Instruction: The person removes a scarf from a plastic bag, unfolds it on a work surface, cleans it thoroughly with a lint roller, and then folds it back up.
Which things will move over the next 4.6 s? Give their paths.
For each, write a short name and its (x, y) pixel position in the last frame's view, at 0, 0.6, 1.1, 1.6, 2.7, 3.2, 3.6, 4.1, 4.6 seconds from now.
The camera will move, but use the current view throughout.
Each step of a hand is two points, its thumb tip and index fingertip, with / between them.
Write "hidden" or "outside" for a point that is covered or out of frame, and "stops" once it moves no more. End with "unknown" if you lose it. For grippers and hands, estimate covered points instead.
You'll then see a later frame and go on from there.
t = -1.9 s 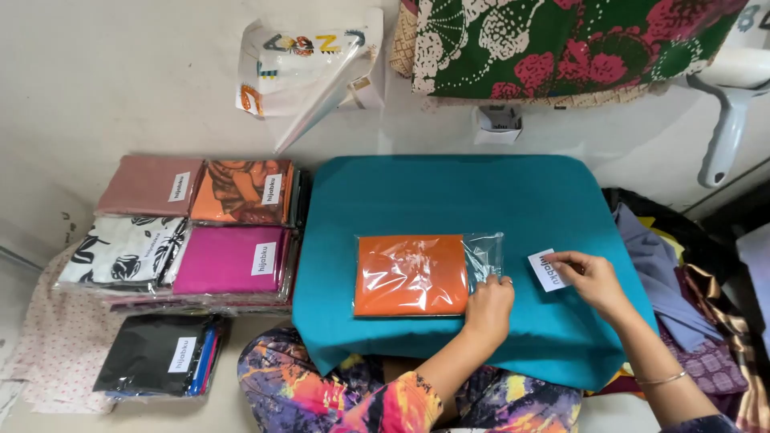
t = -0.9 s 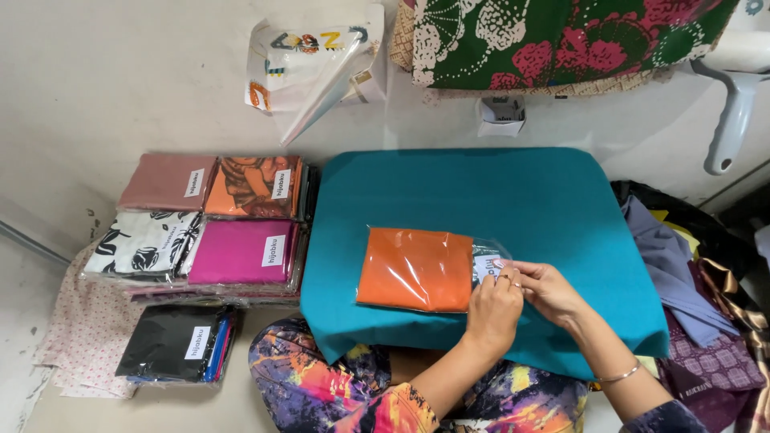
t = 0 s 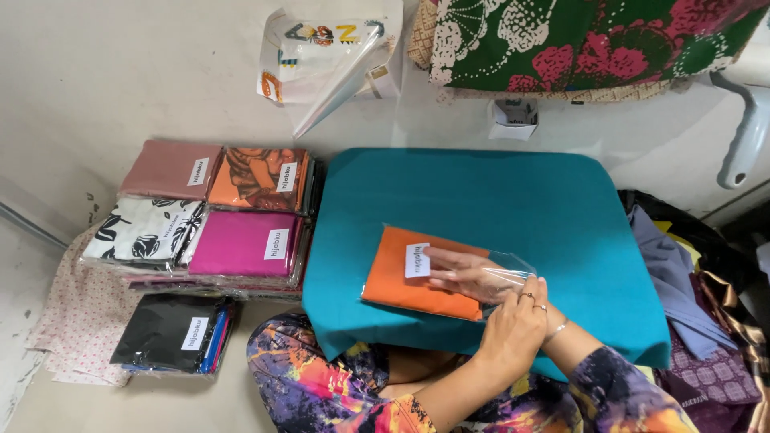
orange scarf in clear plastic bag: (428, 274) (429, 275) (428, 273) (435, 273) (494, 246) (493, 217) (466, 244) (468, 248) (466, 250)
white hijabku label card: (417, 260) (397, 258) (393, 254) (396, 253) (447, 276) (469, 252) hidden hidden hidden
left hand: (524, 311)/(541, 278) (518, 326)/(541, 284) (443, 275)/(448, 257) (417, 276)/(405, 254) (499, 214)/(489, 206) (471, 171)/(469, 167) (427, 301)/(437, 294) (436, 271)/(434, 280) (432, 263)/(428, 265)
right hand: (445, 278)/(423, 250) (422, 273)/(402, 253) (417, 272)/(401, 250) (429, 271)/(418, 247) (549, 247)/(555, 222) (559, 166)/(552, 162) (515, 301)/(505, 303) (510, 277)/(503, 293) (504, 254)/(500, 238)

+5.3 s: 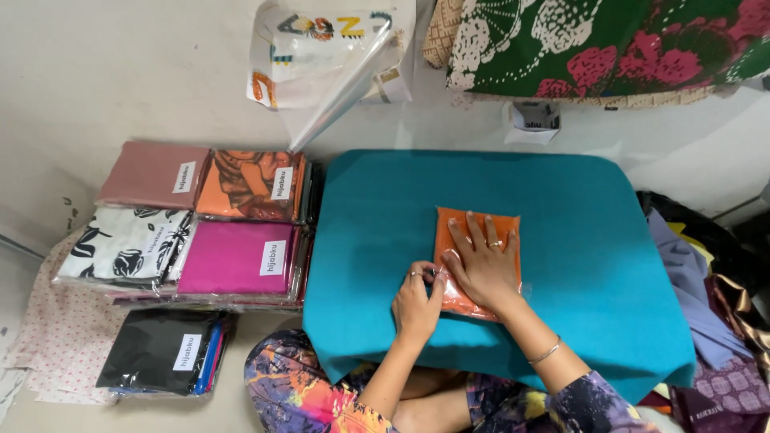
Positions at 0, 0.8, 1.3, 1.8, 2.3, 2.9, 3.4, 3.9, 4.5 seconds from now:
orange scarf in clear plastic bag: (478, 263) (478, 264) (478, 265) (478, 266) (479, 268) (479, 267) (479, 268) (481, 269) (491, 278)
left hand: (441, 277)/(434, 271) (438, 278)/(430, 261) (434, 282)/(448, 270) (444, 280)/(451, 266) (436, 279)/(440, 256) (430, 275)/(438, 259) (432, 281)/(445, 271) (434, 281)/(445, 282) (445, 296)/(451, 277)
right hand: (446, 255)/(450, 226) (444, 255)/(450, 228) (452, 251)/(450, 226) (464, 245)/(470, 217) (461, 240)/(469, 216) (441, 257)/(441, 233) (467, 248)/(474, 221) (506, 324)/(504, 313) (551, 259)/(551, 243)

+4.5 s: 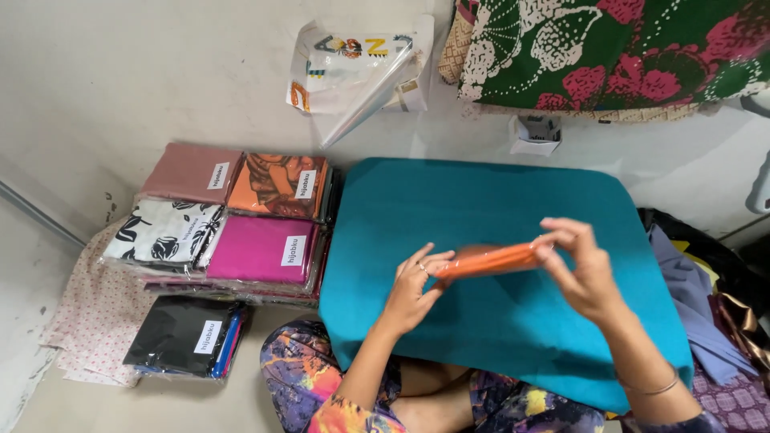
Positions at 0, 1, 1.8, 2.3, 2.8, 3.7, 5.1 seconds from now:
orange scarf in clear plastic bag: (487, 261) (434, 302) (175, 367) (144, 333) (164, 332) (338, 334) (338, 334)
white hijabku label card: hidden (465, 323) (262, 371) (211, 327) (220, 334) (213, 345) (213, 345)
maroon patterned scarf: (729, 403) (729, 403) (729, 403) (729, 403) (729, 403) (729, 403) outside
left hand: (447, 284)/(453, 268) (427, 271)/(419, 272) (180, 369)/(182, 374) (142, 331)/(147, 338) (156, 345)/(163, 349) (383, 284)/(369, 254) (462, 301)/(459, 269)
right hand: (542, 250)/(542, 236) (444, 293)/(443, 260) (501, 293)/(494, 281) (499, 298)/(494, 281) (500, 296)/(496, 282) (619, 333)/(638, 312) outside

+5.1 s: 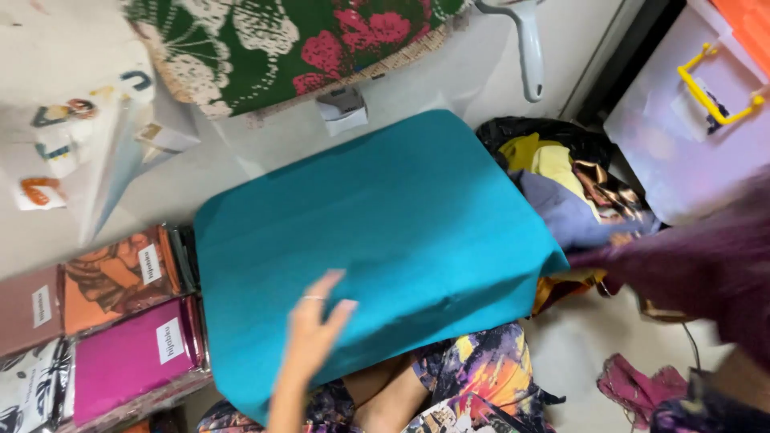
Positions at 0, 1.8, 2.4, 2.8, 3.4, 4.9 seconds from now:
maroon patterned scarf: (704, 271) (512, 393) (418, 378) (395, 380) (392, 386) outside
right hand: (715, 235)/(705, 231) (636, 244)/(641, 227) (438, 298)/(427, 297) (426, 341)/(415, 337) (435, 339)/(426, 335) (494, 388)/(486, 382)

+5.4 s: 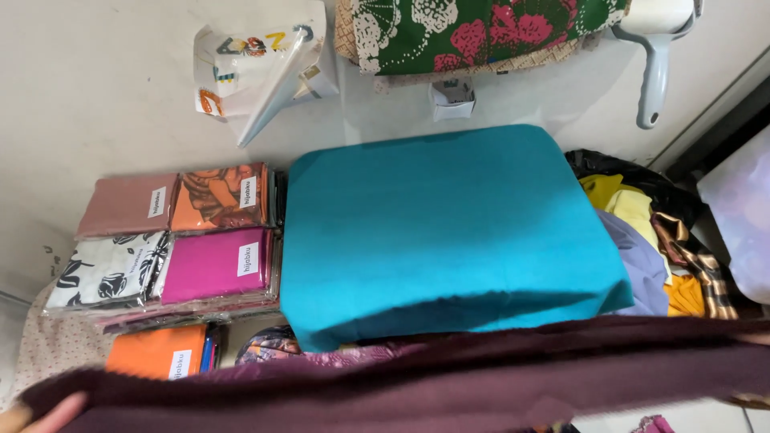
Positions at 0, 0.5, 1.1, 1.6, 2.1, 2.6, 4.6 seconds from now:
maroon patterned scarf: (409, 387) (451, 272) (449, 234) (445, 244) (444, 266) (444, 272) (440, 256)

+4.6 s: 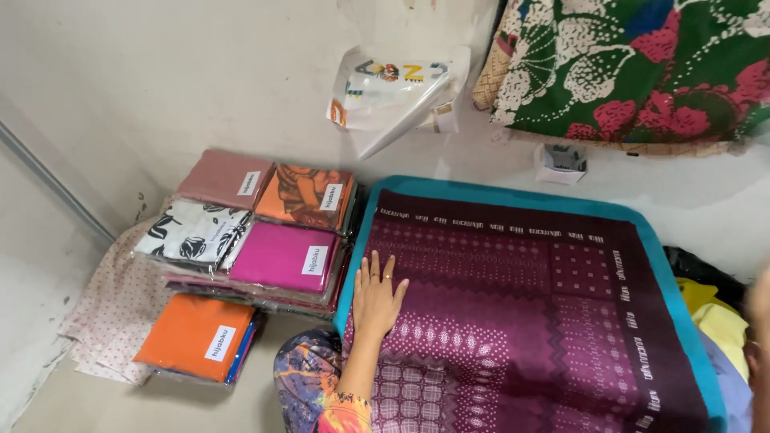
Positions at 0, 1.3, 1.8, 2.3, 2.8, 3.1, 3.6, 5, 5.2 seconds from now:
lint roller with grey handle: hidden (426, 280) (415, 240) (444, 217) (474, 281) (491, 216) (531, 263) (638, 332) (629, 259)
left hand: (407, 279)/(392, 256) (381, 270)/(377, 247) (379, 268)/(377, 246) (403, 272)/(392, 253) (406, 276)/(392, 251) stops
right hand: (715, 276)/(738, 268) (446, 314)/(439, 281) (426, 270)/(424, 249) (451, 246)/(451, 221) (487, 325)/(487, 285) (500, 244)/(497, 215) (540, 300)/(538, 267) (635, 378)/(647, 348) (624, 293)/(632, 270)

